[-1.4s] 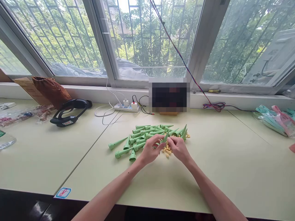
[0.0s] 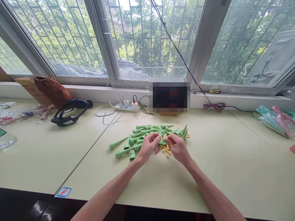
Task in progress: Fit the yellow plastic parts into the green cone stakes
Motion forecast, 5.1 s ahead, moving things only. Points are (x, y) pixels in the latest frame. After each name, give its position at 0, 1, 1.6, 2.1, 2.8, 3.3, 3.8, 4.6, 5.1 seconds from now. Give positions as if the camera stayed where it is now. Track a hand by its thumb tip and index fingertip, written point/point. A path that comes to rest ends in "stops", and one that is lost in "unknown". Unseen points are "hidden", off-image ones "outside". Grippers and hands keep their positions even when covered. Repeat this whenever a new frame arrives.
right hand: (167, 138)/(166, 143) (166, 138)/(170, 146) (166, 138)/(166, 141) (165, 140)/(163, 139) (165, 141)/(164, 143) (165, 141)/(166, 144) (165, 141)/(167, 145) (166, 139)/(165, 139) (166, 140)/(162, 138)

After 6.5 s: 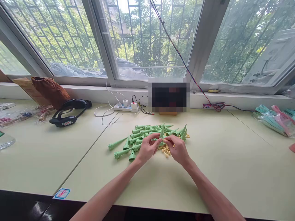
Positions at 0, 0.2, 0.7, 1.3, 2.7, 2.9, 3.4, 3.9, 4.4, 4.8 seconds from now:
left hand: (162, 139)/(162, 136) (162, 140)/(162, 136) (163, 141)/(163, 137) (164, 141)/(164, 137) (161, 135)/(160, 140) (161, 136)/(160, 140) (162, 138)/(162, 136) (163, 138)/(163, 137) (164, 139)/(165, 137) (165, 141)/(168, 139)
right hand: (166, 140)/(165, 143) (166, 140)/(165, 143) (167, 140)/(167, 145) (165, 139)/(170, 148) (164, 141)/(166, 144) (165, 141)/(166, 145) (165, 140)/(167, 145) (165, 140)/(168, 146) (164, 141)/(168, 147) (166, 143)/(171, 149)

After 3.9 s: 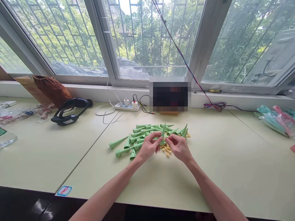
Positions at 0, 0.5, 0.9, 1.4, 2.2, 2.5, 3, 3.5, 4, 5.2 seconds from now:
green cone stake: (163, 135) (163, 135) (165, 135) (166, 135) (164, 135) (164, 134) (159, 145) (158, 159) (157, 157) (157, 156)
yellow plastic valve: (165, 140) (164, 140) hidden hidden hidden hidden (163, 147) (163, 162) (161, 157) (161, 158)
left hand: (164, 138)/(163, 136) (164, 138)/(166, 136) (166, 140)/(169, 138) (166, 141)/(168, 139) (166, 140)/(168, 140) (166, 138)/(166, 140) (163, 139)/(160, 132) (160, 153)/(162, 155) (159, 147)/(158, 152) (158, 137)/(160, 136)

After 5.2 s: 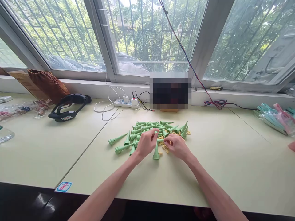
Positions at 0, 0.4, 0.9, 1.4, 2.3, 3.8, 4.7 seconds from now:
small yellow plastic screw: hidden hidden (165, 145) (163, 143) (166, 136) (167, 133) (169, 133)
left hand: (157, 134)/(160, 133) (158, 134)/(160, 134) (159, 135)/(161, 135) (160, 136)/(162, 135) (166, 142)/(167, 140) (162, 135)/(162, 140) (168, 153)/(160, 154)
right hand: (165, 142)/(164, 145) (165, 145)/(165, 147) (167, 146)/(166, 149) (165, 141)/(165, 145) (166, 135)/(167, 138) (168, 132)/(169, 137) (171, 130)/(171, 137)

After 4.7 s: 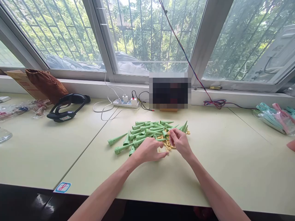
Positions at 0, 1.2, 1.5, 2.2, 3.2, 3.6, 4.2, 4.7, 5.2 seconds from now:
green cone stake: hidden hidden (159, 146) (154, 130) (155, 132) (156, 131) (158, 133) stops
small yellow plastic screw: (168, 133) (168, 133) (168, 133) (167, 133) (164, 135) (163, 136) (164, 134) stops
left hand: (168, 153)/(159, 154) (169, 153)/(158, 153) (168, 149)/(164, 147) (160, 132)/(160, 133) (160, 133)/(161, 137) (160, 132)/(161, 137) (164, 140)/(166, 130) (164, 139)/(166, 132) (165, 140)/(166, 133)
right hand: (170, 130)/(171, 137) (170, 130)/(170, 138) (171, 130)/(170, 136) (169, 131)/(169, 135) (165, 135)/(164, 137) (164, 137)/(163, 138) (166, 135)/(164, 135) (165, 135)/(165, 136) (166, 134)/(166, 139)

